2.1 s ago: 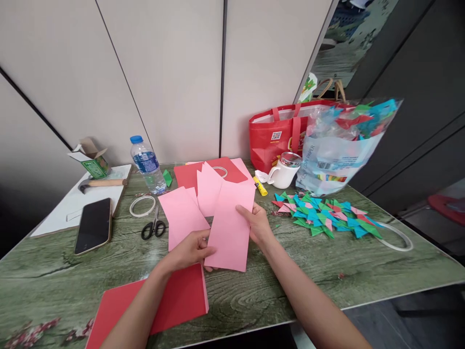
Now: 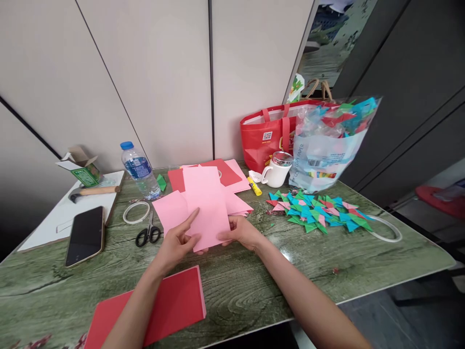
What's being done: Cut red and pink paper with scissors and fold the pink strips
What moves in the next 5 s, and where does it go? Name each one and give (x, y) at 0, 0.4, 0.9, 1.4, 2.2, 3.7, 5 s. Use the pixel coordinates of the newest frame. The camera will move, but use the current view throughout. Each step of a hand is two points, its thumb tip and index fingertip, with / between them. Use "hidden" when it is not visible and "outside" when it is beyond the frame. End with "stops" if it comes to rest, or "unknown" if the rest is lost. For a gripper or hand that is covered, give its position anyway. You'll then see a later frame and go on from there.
folded pink paper rectangle: (206, 208) (214, 216) (214, 218) (216, 222) (233, 238) (235, 245) (171, 214)
pink square paper sheet: (234, 203) (234, 203) (234, 203) (234, 203) (234, 203) (234, 203) (208, 198)
left hand: (203, 236)/(196, 210) (212, 240)/(205, 213) (211, 242)/(204, 213) (212, 243)/(206, 214) (220, 261)/(220, 228) (220, 269)/(226, 237) (168, 228)/(161, 213)
right hand: (218, 241)/(214, 229) (231, 244)/(229, 235) (234, 238)/(236, 238) (237, 232)/(238, 234) (241, 226)/(239, 218) (257, 209)/(256, 210) (235, 209)/(238, 199)

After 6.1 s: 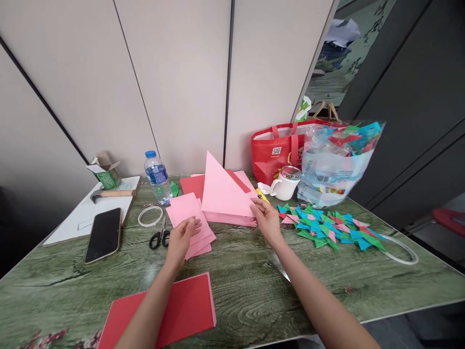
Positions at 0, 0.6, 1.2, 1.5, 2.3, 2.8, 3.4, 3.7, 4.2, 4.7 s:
pink square paper sheet: (223, 193) (208, 219) (210, 234) (216, 230) (223, 229) (226, 243) (224, 219) (229, 215) (227, 218) (232, 213)
left hand: (195, 220)/(198, 218) (197, 223)/(194, 225) (198, 224)/(194, 237) (202, 224)/(197, 227) (201, 233)/(201, 224) (198, 234)/(200, 221) (197, 228)/(200, 223) (197, 221)/(197, 207) (203, 227)/(204, 227) (202, 228)/(202, 229)
right hand: (251, 206)/(249, 202) (242, 223)/(237, 216) (229, 267)/(218, 224) (240, 247)/(222, 222) (244, 222)/(238, 224) (249, 227)/(244, 225) (249, 221)/(247, 218) (251, 215)/(251, 211) (250, 217)/(251, 212) (254, 214)/(255, 210)

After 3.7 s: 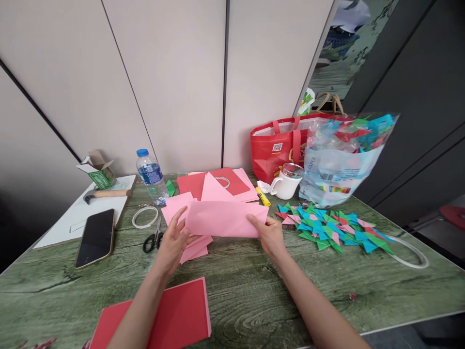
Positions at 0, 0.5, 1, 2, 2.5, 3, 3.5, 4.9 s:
pink square paper sheet: (224, 219) (222, 222) (227, 217) (216, 236) stops
left hand: (189, 226)/(190, 210) (197, 231)/(198, 231) (196, 232)/(196, 233) (194, 229)/(193, 226) (189, 226)/(185, 234) (187, 225)/(184, 236) (187, 226)/(185, 236) (188, 225)/(189, 228)

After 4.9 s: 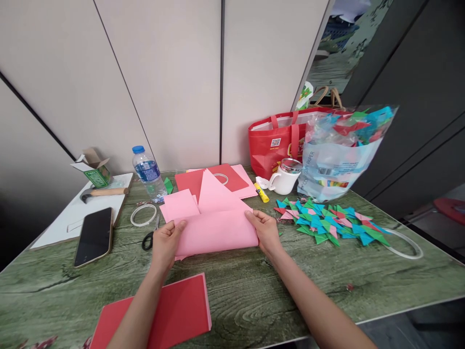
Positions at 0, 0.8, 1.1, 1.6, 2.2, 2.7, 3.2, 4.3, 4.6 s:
left hand: (186, 223)/(187, 225) (187, 223)/(189, 224) (187, 223)/(189, 226) (188, 224)/(186, 231) (188, 224)/(185, 233) (188, 224)/(185, 230) (187, 223)/(181, 234) (188, 223)/(186, 227) (185, 222)/(185, 225)

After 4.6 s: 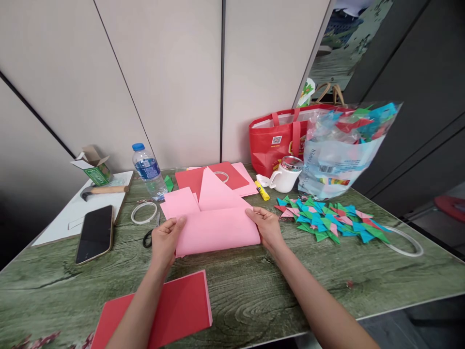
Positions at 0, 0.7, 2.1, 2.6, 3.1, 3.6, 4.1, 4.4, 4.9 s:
pink square paper sheet: (217, 230) (216, 225) (228, 266) (229, 262) (229, 259) (226, 259) (230, 263) stops
left hand: (186, 219)/(185, 222) (182, 219)/(181, 219) (193, 298)/(195, 307) (219, 286)/(212, 288) (220, 274)/(219, 273) (224, 278)/(229, 271) (224, 267)/(231, 248) (223, 267)/(228, 246) (224, 269)/(225, 244)
right hand: (247, 211)/(248, 211) (250, 213)/(250, 211) (276, 285)/(269, 285) (277, 280)/(266, 280) unknown

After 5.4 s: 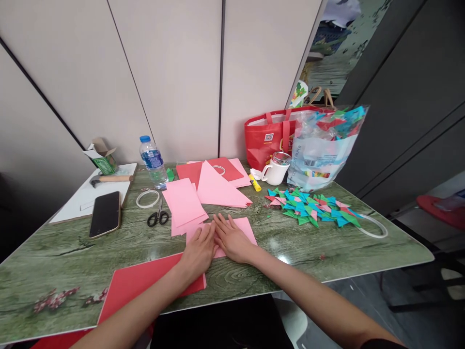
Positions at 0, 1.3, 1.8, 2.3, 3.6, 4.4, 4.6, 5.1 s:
pink square paper sheet: (221, 239) (222, 238) (222, 237) (223, 237) (206, 194) stops
left hand: (215, 243)/(218, 228) (210, 242)/(202, 226) (208, 240)/(195, 227) (200, 242)/(195, 230) (189, 204)/(190, 202) (188, 204)/(188, 203) (188, 204)/(188, 203) (185, 200)/(187, 202)
right hand: (216, 239)/(211, 222) (237, 231)/(233, 219) (248, 230)/(246, 217) (248, 228)/(247, 217) (232, 198)/(230, 194) (234, 199)/(232, 193) (234, 200)/(232, 193) (230, 201)/(229, 196)

